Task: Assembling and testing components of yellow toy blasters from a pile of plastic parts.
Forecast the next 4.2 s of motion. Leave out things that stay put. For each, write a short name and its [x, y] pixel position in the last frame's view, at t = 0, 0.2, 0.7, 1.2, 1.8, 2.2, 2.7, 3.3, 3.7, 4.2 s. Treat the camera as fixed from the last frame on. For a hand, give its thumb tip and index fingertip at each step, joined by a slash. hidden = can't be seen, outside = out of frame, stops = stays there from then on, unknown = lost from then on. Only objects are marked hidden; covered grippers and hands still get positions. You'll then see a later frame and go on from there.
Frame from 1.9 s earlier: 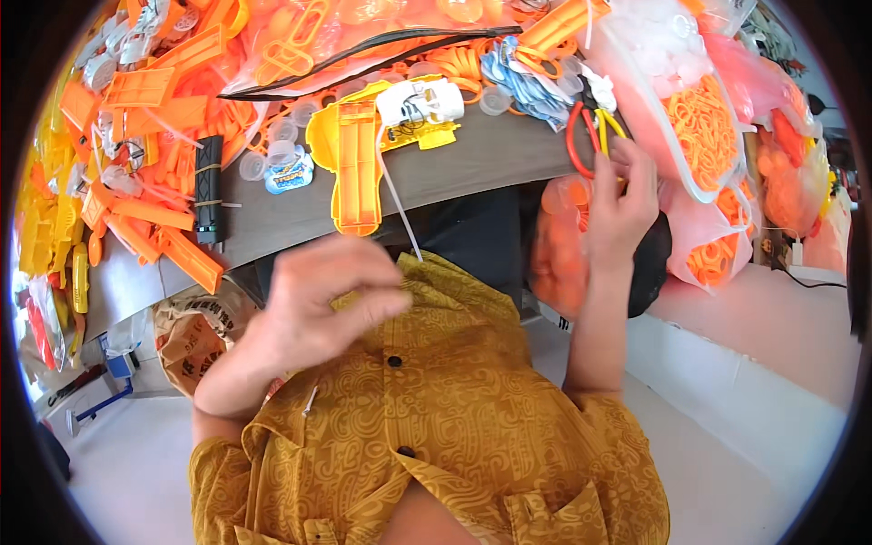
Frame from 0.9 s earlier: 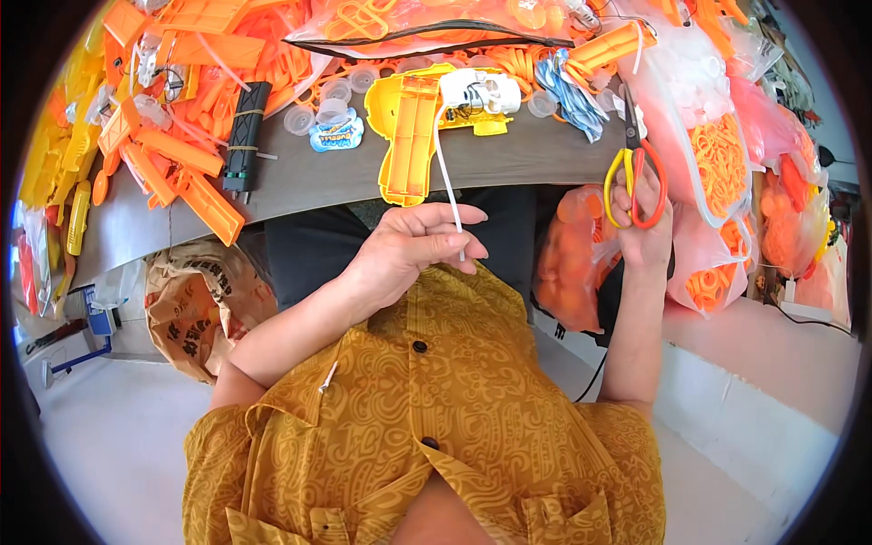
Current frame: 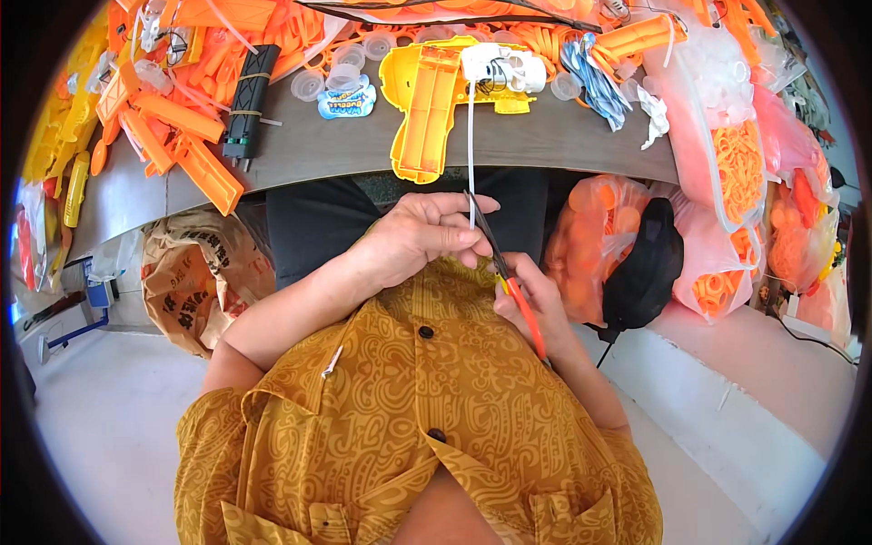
scissors with red and yellow handles: [508, 279] [507, 280] [510, 279] [530, 297] [643, 194] [628, 144] [651, 140] stops
small clear plastic cap: [565, 86] [565, 86] [565, 86] [565, 86] [565, 86] [565, 86] [565, 86] [565, 86] [565, 86] [578, 110]
left hand: [474, 232]/[495, 209] [474, 231]/[495, 210] [478, 230]/[497, 216] [486, 242]/[501, 220] [171, 235]/[172, 232] [225, 131]/[218, 120] unknown
right hand: [485, 306]/[494, 271] [480, 304]/[494, 270] [487, 305]/[497, 266] [505, 301]/[519, 271] [638, 187]/[652, 183] [631, 140]/[647, 139] [596, 160]/[613, 140] [447, 201]/[460, 184] [569, 122]/[571, 112] [586, 122]/[578, 112]

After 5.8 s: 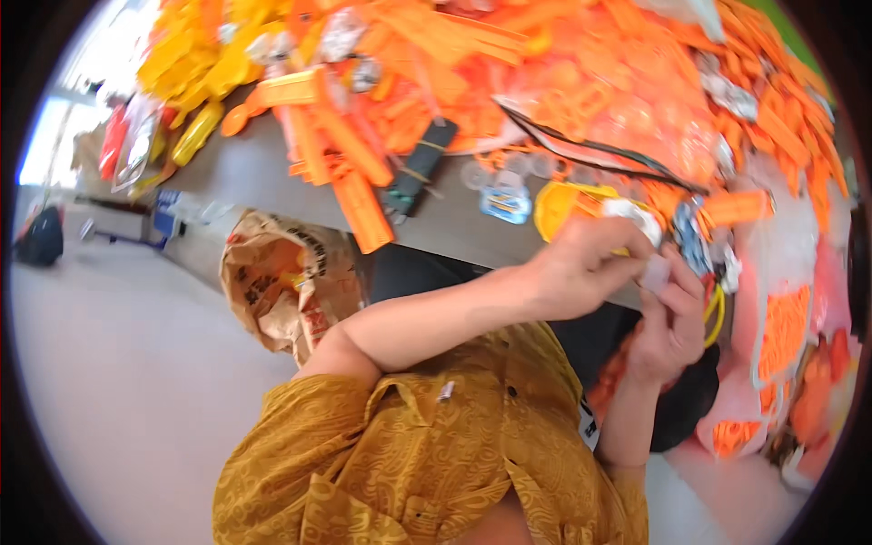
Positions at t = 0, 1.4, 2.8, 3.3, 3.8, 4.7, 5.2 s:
yellow blaster half with orange grip, motor and tube: [586, 211] [586, 211] [586, 211] [586, 211] [586, 211] [562, 236] [566, 241]
small clear plastic cap: [655, 274] [627, 252] [633, 243] [626, 245] [621, 240] [616, 246] [633, 241]
left hand: [635, 267]/[642, 259] [609, 263]/[627, 235] [617, 238]/[633, 230] [616, 236]/[628, 225] [602, 243]/[622, 227] [541, 263]/[558, 225] [546, 252]/[573, 212]
right hand: [649, 284]/[655, 284] [672, 299]/[666, 290] [632, 272]/[626, 244] [623, 272]/[622, 239] [624, 270]/[623, 237] [606, 254]/[630, 244] [629, 226]/[641, 218]

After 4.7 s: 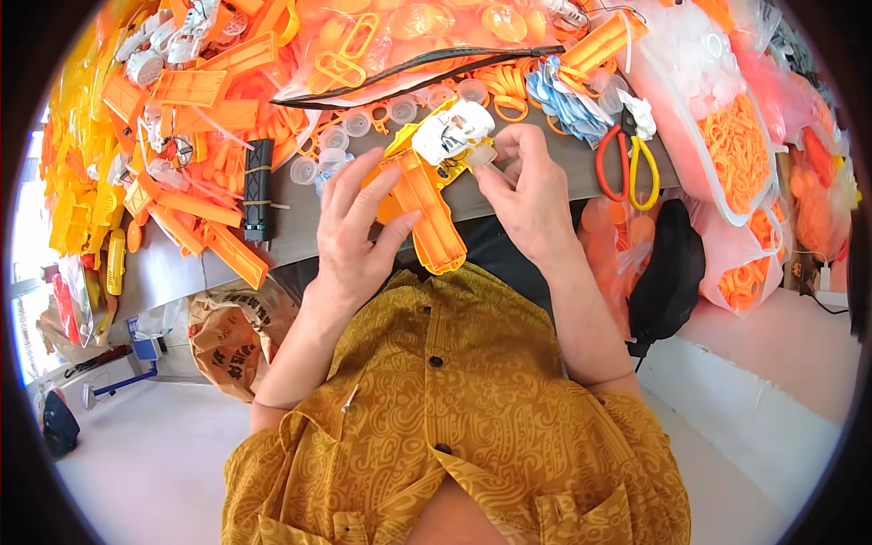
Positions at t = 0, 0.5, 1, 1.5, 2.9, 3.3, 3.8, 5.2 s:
yellow blaster half with orange grip, motor and tube: [417, 177] [422, 179] [425, 170] [425, 170] [407, 180] [403, 177] [391, 159] [413, 163]
small clear plastic cap: [481, 157] [480, 142] hidden hidden [467, 167] stops
orange ring trigger: [511, 108] hidden hidden hidden [505, 108] [510, 110] [469, 175] [435, 195]
left hand: [408, 214]/[397, 171] [409, 201]/[407, 149] [411, 190]/[409, 142] [409, 186]/[412, 140] [384, 210]/[389, 163] [382, 202]/[386, 154] [427, 232]/[412, 184] [416, 212]/[428, 176]
right hand: [478, 169]/[501, 147] [475, 129]/[487, 114] [478, 131]/[481, 118] [489, 141]/[486, 133] [520, 122]/[517, 114] [523, 118]/[528, 102] [488, 184]/[483, 164] [449, 209]/[457, 200]

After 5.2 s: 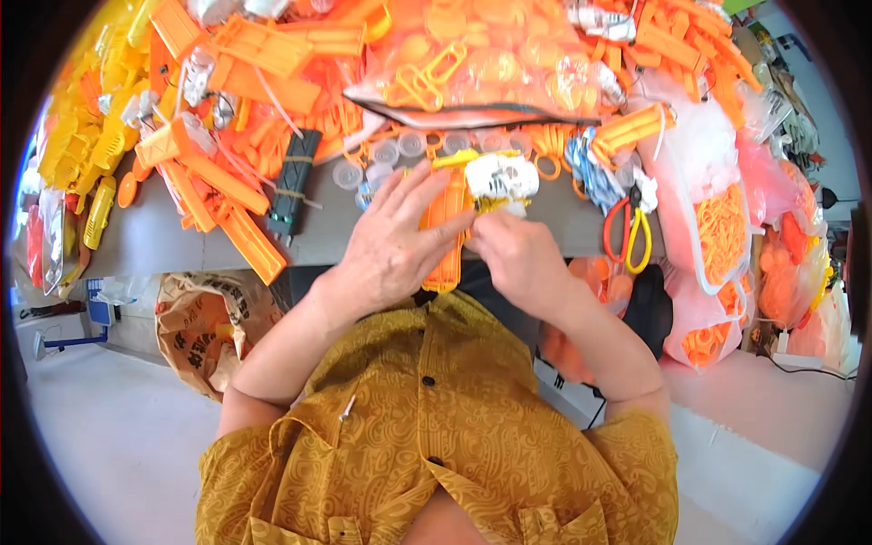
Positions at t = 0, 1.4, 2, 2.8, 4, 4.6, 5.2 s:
small white plastic bag: hidden outside [112, 228] [143, 221] [149, 216] [140, 220] [140, 220]
right hand: [475, 246]/[485, 240] [474, 248]/[474, 242] [483, 238]/[488, 234] [487, 237]/[491, 234] [474, 245]/[476, 236] [439, 299]/[459, 244] [439, 293]/[444, 248]

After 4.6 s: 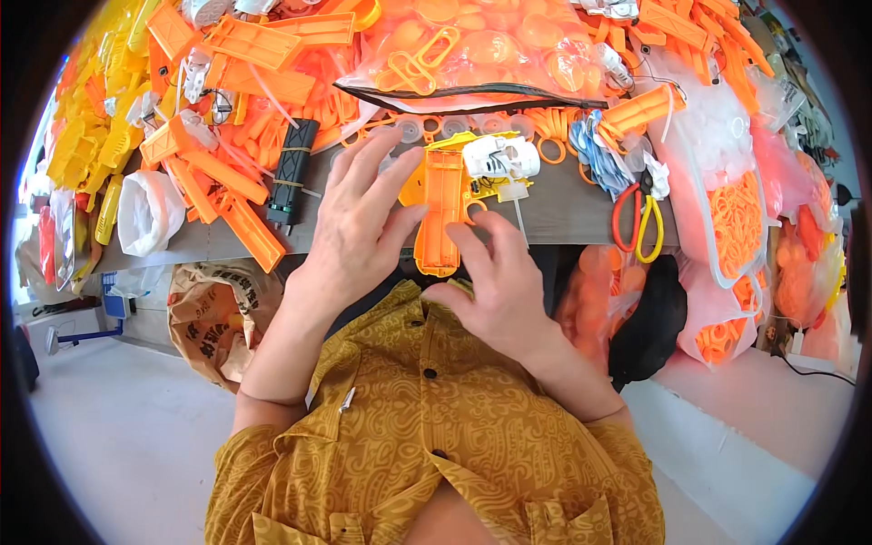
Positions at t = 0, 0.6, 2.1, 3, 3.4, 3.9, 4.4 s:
yellow blaster half with orange grip, motor and tube: [446, 184] [452, 184] [436, 180] [413, 175] [430, 178] [449, 178] [442, 178]
black electric screwdriver with rubber bands: [292, 172] [292, 172] [392, 94] [344, 101] [300, 213] [335, 181] [326, 173]
left hand: [417, 211]/[417, 153] [349, 224]/[337, 194] [408, 119]/[405, 100] [361, 133]/[338, 86] [311, 241]/[298, 188] [336, 209]/[318, 168] [333, 207]/[314, 168]
right hand: [439, 284]/[457, 227] [441, 278]/[445, 231] [432, 273]/[434, 238] [415, 280]/[414, 249] [421, 284]/[431, 227] [449, 268]/[454, 219] [462, 250]/[463, 204]

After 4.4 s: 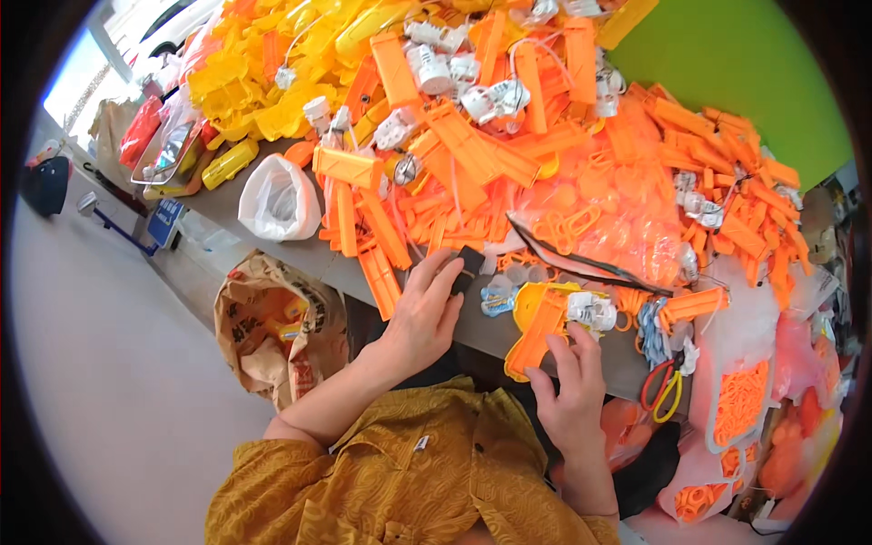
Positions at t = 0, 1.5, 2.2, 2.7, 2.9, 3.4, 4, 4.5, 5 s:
yellow blaster half with orange grip, motor and tube: [550, 315] [550, 315] [550, 315] [550, 315] [550, 315] [550, 315] [550, 315] [528, 340] [528, 341]
yellow vented blaster cover shell: hidden [219, 90] [219, 81] [197, 45] [385, 166] [509, 400] [569, 305] stops
left hand: [455, 298]/[458, 263] [207, 158]/[202, 156] [233, 90]/[228, 92] [194, 61]/[210, 66] [344, 224]/[365, 224] [460, 417]/[488, 357] [538, 330]/[550, 272] stops
right hand: [536, 370]/[555, 339] [648, 273]/[651, 263] [630, 313]/[632, 304] [612, 320]/[615, 302] [582, 315]/[596, 262] [534, 432]/[533, 410] [609, 343]/[618, 322] [596, 346]/[614, 319] [593, 345]/[613, 318]

